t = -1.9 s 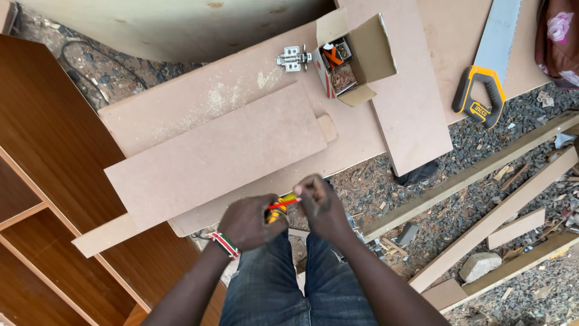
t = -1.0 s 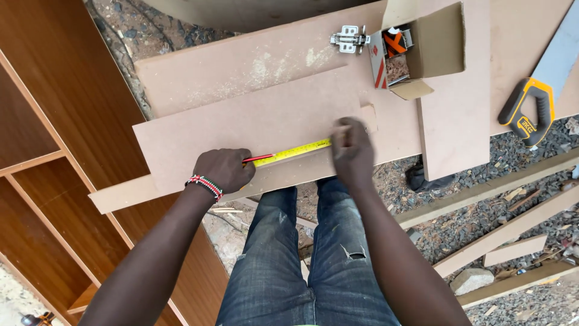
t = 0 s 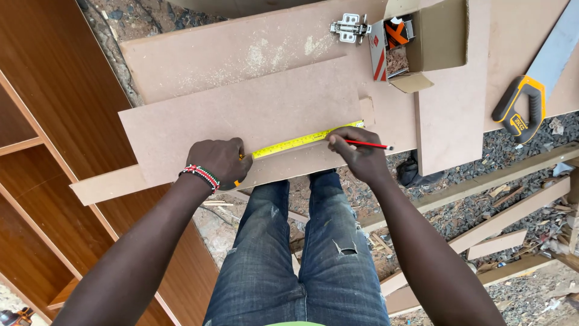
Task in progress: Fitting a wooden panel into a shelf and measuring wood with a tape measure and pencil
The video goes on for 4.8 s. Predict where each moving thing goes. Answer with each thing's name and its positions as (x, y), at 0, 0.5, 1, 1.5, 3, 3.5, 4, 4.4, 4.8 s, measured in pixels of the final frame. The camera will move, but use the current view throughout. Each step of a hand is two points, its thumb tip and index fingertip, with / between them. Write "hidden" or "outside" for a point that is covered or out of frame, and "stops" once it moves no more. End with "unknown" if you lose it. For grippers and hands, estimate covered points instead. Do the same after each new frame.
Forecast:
yellow and black tape measure: (242, 174) (239, 183) (239, 186) (241, 188) (130, 211) (150, 207) (146, 209) (152, 208) (153, 206)
red pencil: (364, 144) (341, 149) (349, 151) (350, 151) (378, 141) (393, 119) (394, 124) (301, 152) (228, 180)
left hand: (248, 159)/(238, 158) (247, 159)/(239, 155) (247, 157)/(242, 155) (248, 156)/(243, 156) (152, 185)/(154, 194) (169, 181)/(167, 187) (167, 183)/(171, 191) (173, 183)/(176, 185) (170, 182)/(177, 186)
right hand: (331, 138)/(328, 137) (317, 144)/(319, 140) (326, 142)/(328, 138) (327, 142)/(327, 139) (347, 137)/(350, 134) (359, 115)/(363, 112) (361, 119)/(363, 116) (271, 157)/(274, 150) (205, 178)/(203, 173)

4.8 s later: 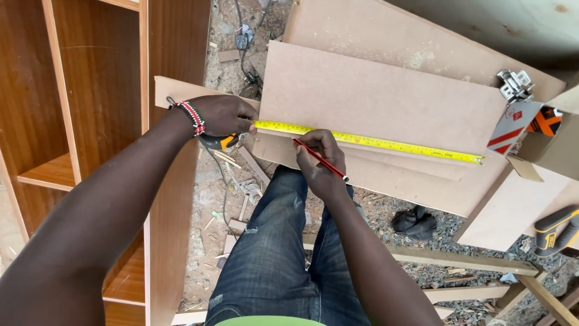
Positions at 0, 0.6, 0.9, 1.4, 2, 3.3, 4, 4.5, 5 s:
yellow and black tape measure: (222, 141) (222, 142) (223, 141) (222, 141) (222, 142) (242, 170) (324, 287) (274, 315) (218, 205)
red pencil: (321, 160) (332, 161) (332, 160) (331, 160) (330, 161) (423, 246) (512, 261) (515, 307) (508, 216)
rectangular MDF panel: (525, 195) (525, 195) (525, 195) (525, 195) (525, 195) (525, 195) (570, 185) (561, 221) (399, 148)
left hand: (253, 127)/(252, 134) (250, 126)/(254, 136) (249, 126)/(253, 137) (250, 125)/(255, 136) (251, 125)/(255, 137) (271, 158)/(272, 169) (350, 266)/(341, 276) (293, 282)/(292, 291) (233, 173)/(237, 175)
right hand: (299, 146)/(300, 139) (312, 146)/(314, 142) (313, 146)/(314, 142) (314, 144)/(315, 141) (312, 143)/(314, 140) (418, 229)/(402, 223) (527, 251)/(506, 237) (537, 302)/(496, 282) (519, 199)/(481, 197)

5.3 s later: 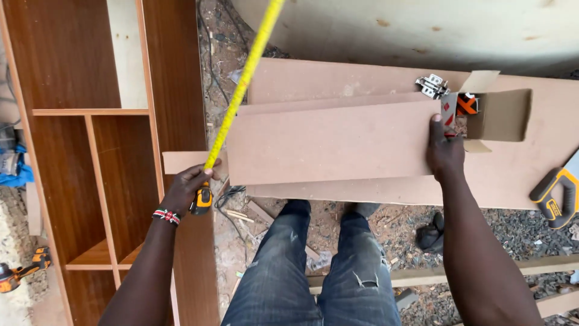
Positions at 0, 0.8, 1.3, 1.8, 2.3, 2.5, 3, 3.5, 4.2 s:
yellow and black tape measure: (203, 198) (212, 190) (211, 192) (202, 195) (203, 195) stops
red pencil: (451, 136) (451, 152) (436, 150) (461, 167) (477, 167) (467, 166) (429, 168) (425, 164) (358, 180)
rectangular MDF panel: (333, 143) (325, 131) stops
left hand: (214, 169)/(218, 173) (236, 181)/(230, 195) (232, 180)/(222, 194) stops
right hand: (436, 113)/(432, 127) (437, 140)/(443, 132) (431, 140)/(432, 138) (457, 142)/(441, 135) (450, 148)/(443, 148) (431, 153)/(431, 153) (402, 160)/(403, 159) (400, 158)/(401, 158) (332, 172)/(333, 171)

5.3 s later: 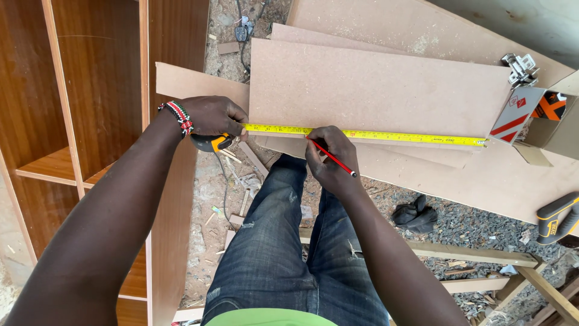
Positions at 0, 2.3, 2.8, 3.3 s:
yellow and black tape measure: (214, 142) (218, 211) (217, 212) (221, 207)
left hand: (242, 135)/(241, 140) (198, 213)/(209, 205) (196, 215)/(206, 208) (200, 208)/(209, 204)

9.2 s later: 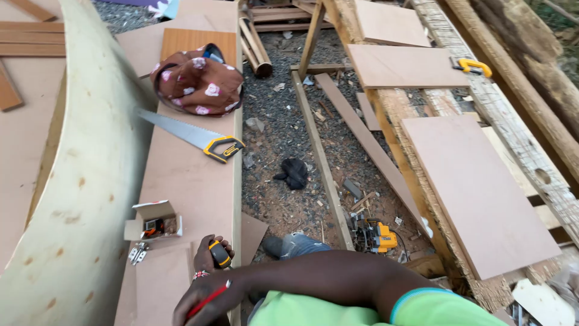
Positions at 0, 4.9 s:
yellow and black tape measure: (220, 254) (254, 247)
red pencil: (208, 300) (272, 221)
rectangular MDF panel: (163, 288) outside
left hand: (214, 246)/(219, 250) outside
right hand: (189, 323)/outside (243, 235)/(241, 246)

